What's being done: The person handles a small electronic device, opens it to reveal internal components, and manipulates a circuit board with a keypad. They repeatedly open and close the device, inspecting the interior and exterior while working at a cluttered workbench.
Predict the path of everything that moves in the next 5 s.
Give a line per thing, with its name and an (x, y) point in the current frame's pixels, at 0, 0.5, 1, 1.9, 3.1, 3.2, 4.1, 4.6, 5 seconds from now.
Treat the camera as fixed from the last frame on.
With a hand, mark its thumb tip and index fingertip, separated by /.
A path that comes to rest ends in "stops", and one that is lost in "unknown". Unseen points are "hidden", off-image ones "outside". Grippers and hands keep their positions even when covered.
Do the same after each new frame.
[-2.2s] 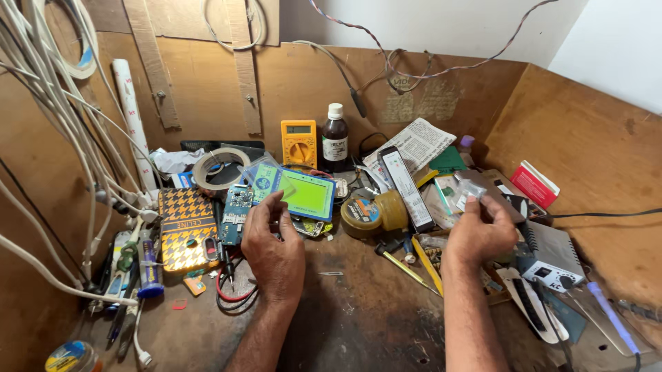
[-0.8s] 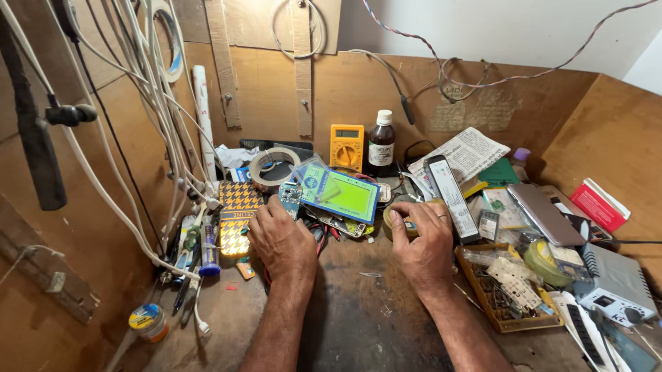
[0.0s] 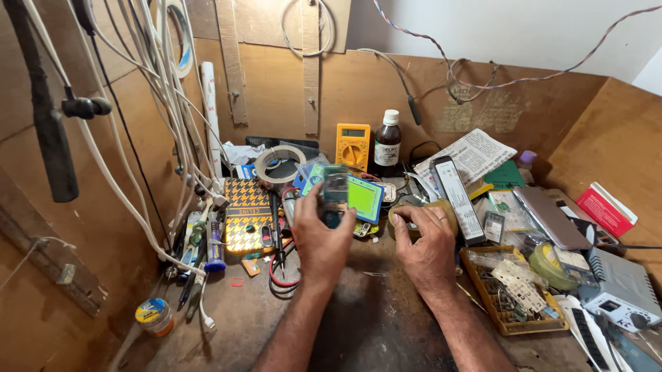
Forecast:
teal phone circuit board with screen and keypad: (334, 194) (302, 207) (295, 206) (297, 207) (310, 208) (318, 208) (346, 212) (353, 222) (356, 219)
small silver metal card slot: hidden hidden hidden (340, 213) (341, 214) (365, 195) (395, 191) (389, 190) (407, 184)
left hand: (350, 210)/(319, 182) (299, 194)/(306, 198) (292, 196)/(299, 199) (296, 197)/(303, 199) (300, 200)/(315, 198) (305, 200)/(322, 195) (355, 212)/(355, 201) (364, 223)/(354, 214) (360, 218)/(354, 211)
right hand: (395, 218)/(397, 213) (370, 229)/(374, 224) (356, 213)/(364, 204) (338, 220)/(353, 206) (348, 211)/(359, 207) (367, 201)/(372, 200) (395, 192)/(397, 182) (393, 193)/(395, 184) (412, 186)/(414, 179)

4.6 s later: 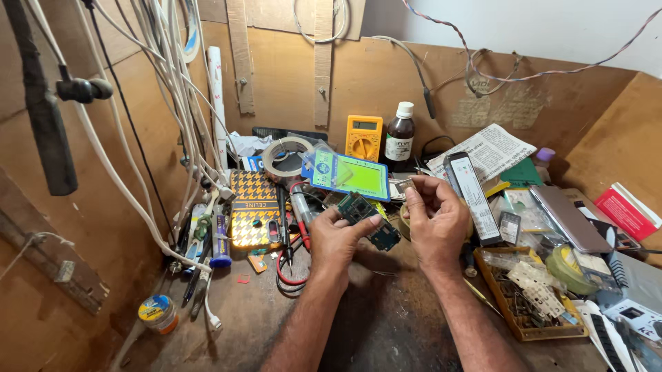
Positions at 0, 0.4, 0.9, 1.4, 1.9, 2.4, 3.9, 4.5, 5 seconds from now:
teal phone circuit board with screen and keypad: (369, 221) (373, 218) (365, 216) (363, 213) (366, 210) (357, 206) (354, 200) stops
small silver metal card slot: (404, 186) (424, 181) (415, 185) (407, 189) (423, 187) (398, 194) (372, 210) (371, 204) (370, 204)
left hand: (377, 221)/(366, 210) (372, 215)/(366, 207) (332, 202)/(362, 200) (343, 206)/(375, 203) (347, 205)/(375, 197) (342, 196)/(360, 186) (349, 200)/(347, 180) (354, 201)/(348, 176) (355, 201)/(347, 176)
right hand: (409, 189)/(411, 180) (430, 183)/(432, 175) (415, 188)/(422, 175) (413, 188)/(412, 182) (418, 187)/(420, 172) (399, 198)/(400, 182) (375, 222)/(375, 202) (373, 218)/(373, 197) (372, 219)/(370, 197)

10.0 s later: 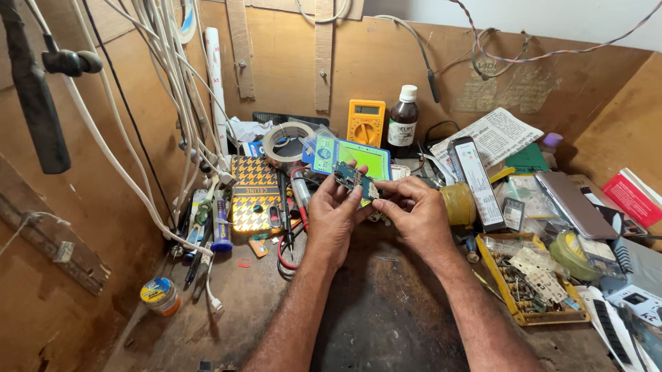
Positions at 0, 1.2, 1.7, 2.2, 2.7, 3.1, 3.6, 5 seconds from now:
teal phone circuit board with screen and keypad: (356, 182) (350, 184) (348, 185) (349, 184) (346, 185) (352, 185) (349, 187) (381, 179)
left hand: (358, 187)/(352, 163) (345, 180)/(347, 166) (343, 182)/(345, 169) (339, 181)/(342, 170) (338, 183)/(342, 169) (342, 181)/(341, 166) (347, 185)/(345, 169) (372, 197)/(375, 190)
right hand: (375, 205)/(374, 183) (367, 205)/(366, 184) (369, 201)/(363, 190) (368, 205)/(379, 177) (370, 202)/(366, 191) (363, 207)/(370, 179) (366, 203)/(361, 186) (393, 189)/(391, 186)

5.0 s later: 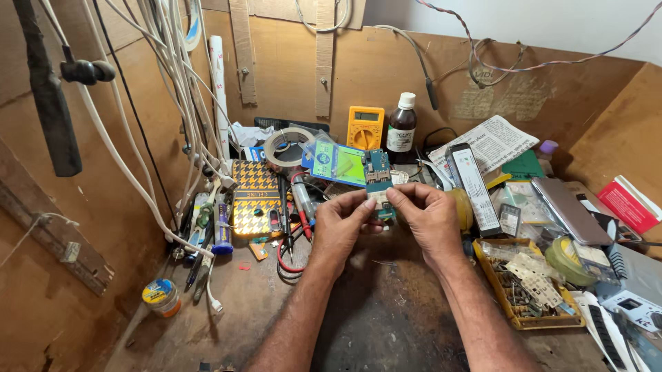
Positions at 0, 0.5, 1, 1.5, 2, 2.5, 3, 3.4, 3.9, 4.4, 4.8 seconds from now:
teal phone circuit board with screen and keypad: (380, 184) (379, 187) (391, 177) (391, 177) (380, 183) stops

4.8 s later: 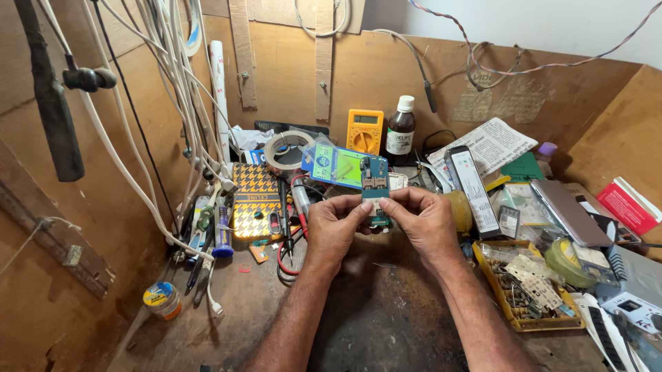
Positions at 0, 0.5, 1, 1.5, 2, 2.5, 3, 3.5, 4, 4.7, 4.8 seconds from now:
teal phone circuit board with screen and keypad: (375, 190) (373, 188) (373, 190) (370, 194) (371, 194) (374, 194) (374, 191) (357, 192) (361, 196) (388, 219) (388, 217)
left hand: (369, 205)/(372, 201) (363, 198)/(363, 192) (356, 194)/(363, 191) (358, 198)/(360, 193) (358, 197)/(361, 192) (367, 203)/(365, 193) (361, 197)/(367, 189) (359, 194)/(368, 187) (345, 190)/(366, 189) (375, 211)/(392, 195) (375, 209)/(393, 194)
right hand: (383, 205)/(382, 201) (381, 202)/(381, 197) (384, 202)/(382, 199) (383, 201)/(381, 199) (384, 200)/(381, 200) (385, 200)/(382, 201) (388, 198)/(386, 197) (367, 210)/(371, 200) (399, 187)/(400, 187) (397, 185)/(426, 171) (408, 182)/(433, 168)

